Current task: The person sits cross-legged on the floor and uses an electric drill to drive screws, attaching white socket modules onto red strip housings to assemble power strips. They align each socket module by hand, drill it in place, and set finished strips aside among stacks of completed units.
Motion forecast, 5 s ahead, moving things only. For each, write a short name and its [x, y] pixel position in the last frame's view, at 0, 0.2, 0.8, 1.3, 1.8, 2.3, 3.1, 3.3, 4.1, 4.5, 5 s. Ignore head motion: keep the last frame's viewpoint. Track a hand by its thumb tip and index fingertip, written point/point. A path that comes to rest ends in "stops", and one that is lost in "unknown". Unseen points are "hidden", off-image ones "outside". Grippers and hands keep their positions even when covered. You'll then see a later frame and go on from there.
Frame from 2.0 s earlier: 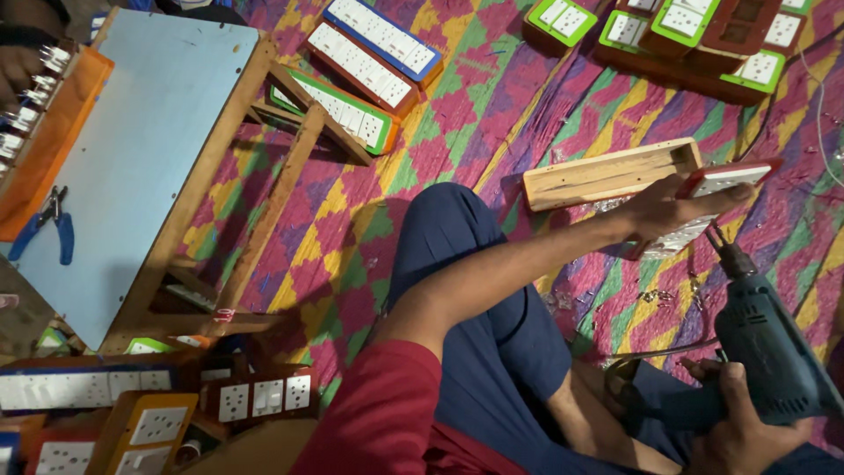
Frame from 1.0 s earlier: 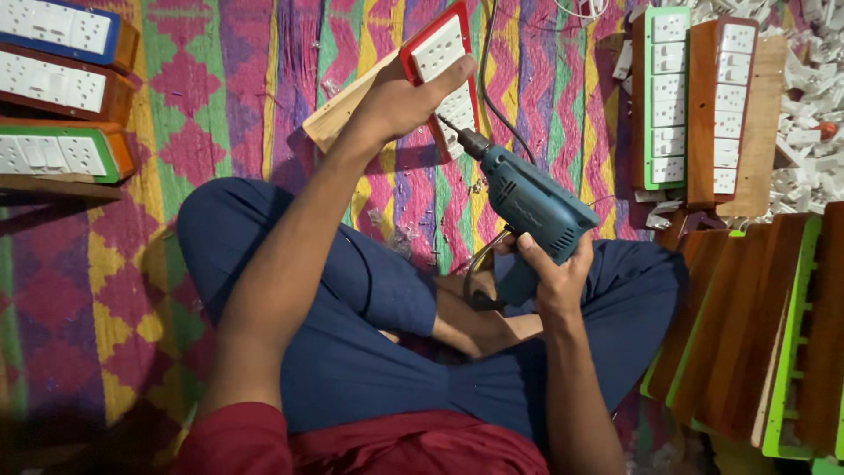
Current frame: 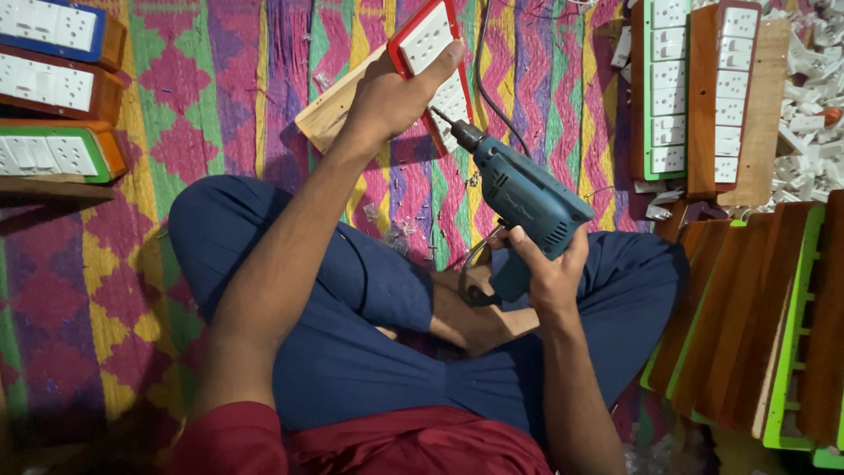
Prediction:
teal electric drill: [529, 199] [526, 201] [529, 201] [554, 188] [555, 187] [553, 188] [548, 188] [537, 197] [524, 198] stops
left hand: [457, 55]/[449, 57] [459, 56]/[448, 55] [460, 59]/[454, 55] [468, 69]/[464, 66] [474, 77]/[469, 65] [474, 79]/[473, 75] [466, 76]/[456, 72] [455, 82]/[434, 81] [450, 85]/[422, 103] [449, 83]/[430, 85] [457, 87]/[441, 80]
right hand: [513, 229]/[532, 205] [509, 232]/[527, 207] [511, 231]/[530, 206] [537, 214]/[564, 192] [538, 213]/[561, 193] [537, 213]/[560, 193] [532, 215]/[556, 194] [524, 225]/[550, 199] [512, 227]/[537, 202] stops

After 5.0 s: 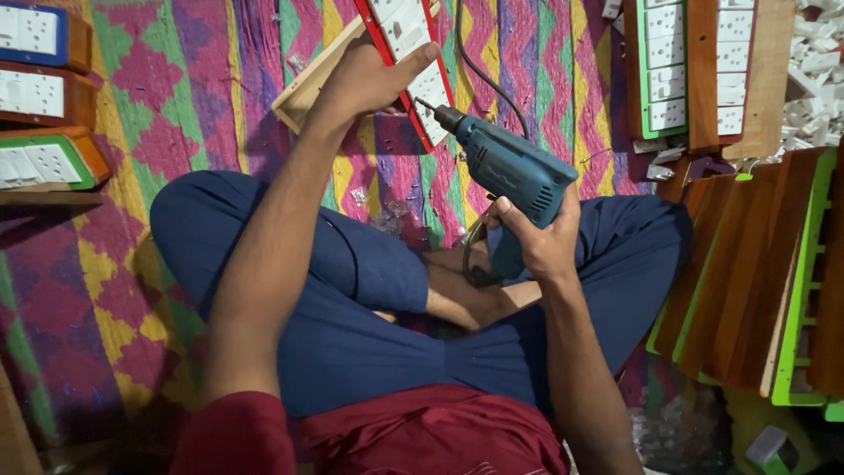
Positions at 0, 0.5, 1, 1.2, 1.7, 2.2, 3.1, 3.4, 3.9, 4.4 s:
teal electric drill: [514, 169] [514, 170] [514, 169] [517, 169] [518, 169] [547, 158] [541, 161] [531, 162] stops
red panel with white sockets: [411, 50] [410, 50] [410, 50] [410, 50] [409, 52] [418, 55] [416, 56] [415, 59] [425, 66] [424, 68]
left hand: [433, 52]/[418, 47] [431, 48]/[416, 49] [430, 57]/[418, 59] [428, 59]/[417, 59] [430, 55]/[419, 43] [442, 68]/[437, 59] [445, 64]/[437, 64] [419, 41]/[427, 41] [437, 44]/[416, 83] [427, 33]/[438, 60]
right hand: [500, 200]/[526, 171] [500, 199]/[524, 173] [500, 200]/[526, 172] [501, 200]/[528, 172] [504, 198]/[529, 170] [533, 185]/[557, 159] [525, 184]/[550, 157] [516, 187]/[543, 161] [514, 186]/[542, 160] [508, 186]/[536, 162]

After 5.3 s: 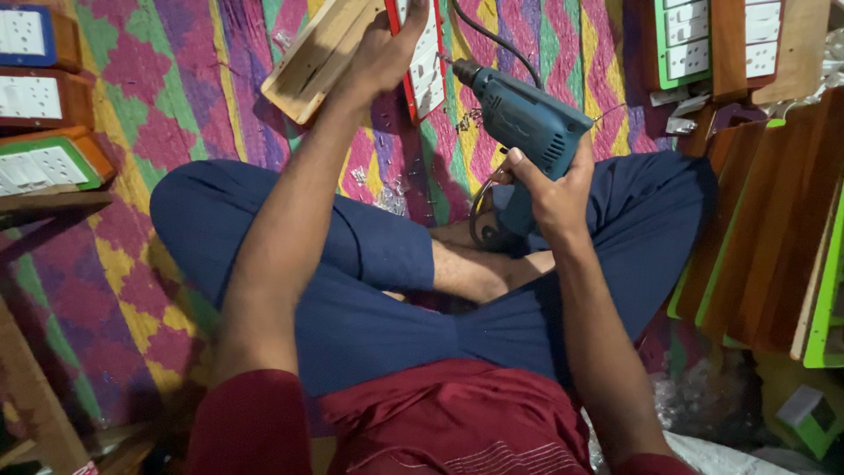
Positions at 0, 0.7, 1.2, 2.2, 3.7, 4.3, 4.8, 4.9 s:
teal electric drill: [530, 121] [514, 131] [514, 130] [512, 131] [548, 137] stops
red panel with white sockets: [418, 32] [414, 37] [415, 37] hidden [428, 67] stops
left hand: outside/[417, 39] [422, 8]/[409, 31] [422, 8]/[405, 26] unknown
right hand: [512, 153]/[540, 123] [502, 166]/[531, 131] [502, 164]/[532, 128] [497, 164]/[527, 131] [538, 159]/[556, 125] [543, 157]/[558, 125] stops

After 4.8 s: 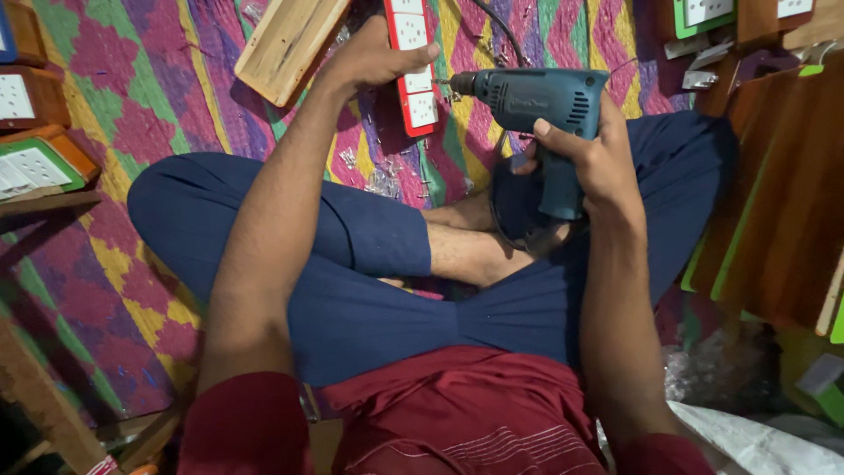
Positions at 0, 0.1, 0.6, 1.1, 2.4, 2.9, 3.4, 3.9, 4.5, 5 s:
teal electric drill: [545, 103] [545, 99] [547, 93] [549, 96] [537, 102] [537, 100] [537, 98] [535, 100] [527, 96] [526, 98]
left hand: [441, 53]/[430, 50] [441, 52]/[428, 53] [441, 44]/[426, 45] [441, 38]/[426, 44] [418, 44]/[412, 61] [418, 46]/[411, 57] [418, 44]/[410, 58] [419, 44]/[410, 60] [415, 49]/[404, 61] [417, 49]/[398, 54]
right hand: [536, 125]/[551, 91] [537, 123]/[550, 92] [541, 112]/[548, 91] [543, 113]/[549, 92] [542, 120]/[541, 94] [542, 117]/[535, 96] [541, 116]/[533, 95] [541, 117]/[533, 96] [526, 118]/[537, 88] [523, 121]/[534, 89]

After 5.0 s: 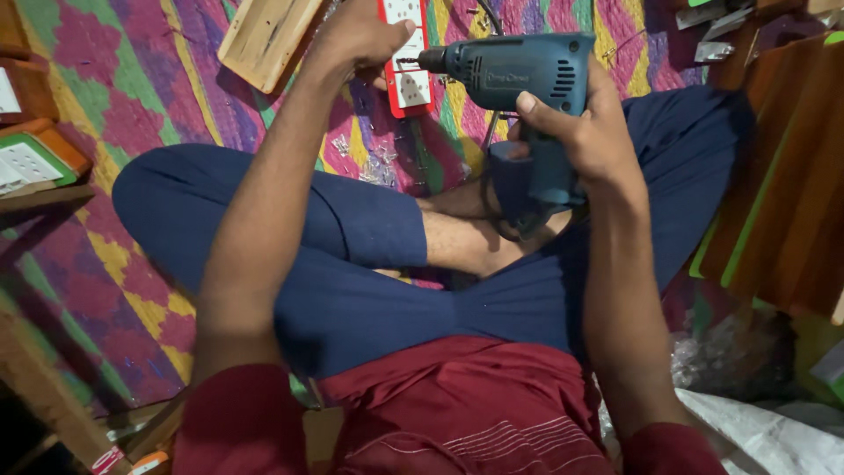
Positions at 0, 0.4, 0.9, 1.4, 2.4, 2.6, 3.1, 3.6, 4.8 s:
teal electric drill: [524, 75] [521, 76] [513, 75] [519, 81] [583, 106] [579, 106] [572, 103] [573, 94] [545, 105]
red panel with white sockets: [402, 20] [402, 19] [394, 9] [392, 4] outside [400, 0] [403, 3] [408, 9] [403, 21]
left hand: [410, 25]/[391, 31] [405, 30]/[386, 29] [378, 47]/[370, 54] [386, 49]/[383, 62] [420, 81]/[416, 58] [420, 81]/[417, 63] [427, 89]/[420, 57] [426, 103]/[415, 53] [408, 98]/[396, 78]
right hand: [520, 101]/[533, 64] [518, 97]/[529, 64] [504, 97]/[518, 67] [495, 103]/[514, 75] [565, 114]/[570, 92] [557, 115]/[562, 93] [551, 111]/[556, 95] [559, 100]/[562, 90] [533, 124]/[541, 90]

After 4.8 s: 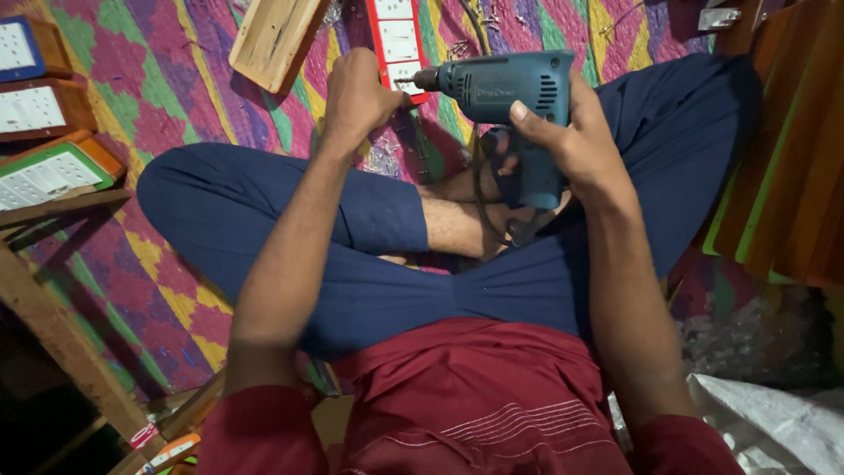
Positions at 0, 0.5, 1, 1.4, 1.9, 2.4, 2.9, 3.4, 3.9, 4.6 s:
teal electric drill: [512, 88] [512, 89] [517, 79] [518, 78] [580, 28] [566, 27] [573, 30] stops
red panel with white sockets: [396, 21] [398, 21] [399, 20] [400, 22] [403, 16] [355, 0] [407, 12] [465, 56] [485, 66] [455, 59]
left hand: [405, 94]/[392, 76] [401, 89]/[394, 75] [408, 80]/[390, 69] [402, 91]/[384, 76] [402, 65]/[389, 50] outside [406, 54]/[379, 33] [368, 114]/[373, 82] [363, 145]/[380, 105] [521, 181]/[468, 90]
right hand: [513, 108]/[522, 76] [505, 115]/[520, 80] [513, 98]/[525, 69] [520, 91]/[527, 72] [601, 16]/[562, 27] [566, 38]/[573, 46] [467, 85]/[476, 33] [454, 110]/[460, 81] [448, 141]/[470, 121] [516, 103]/[484, 88]

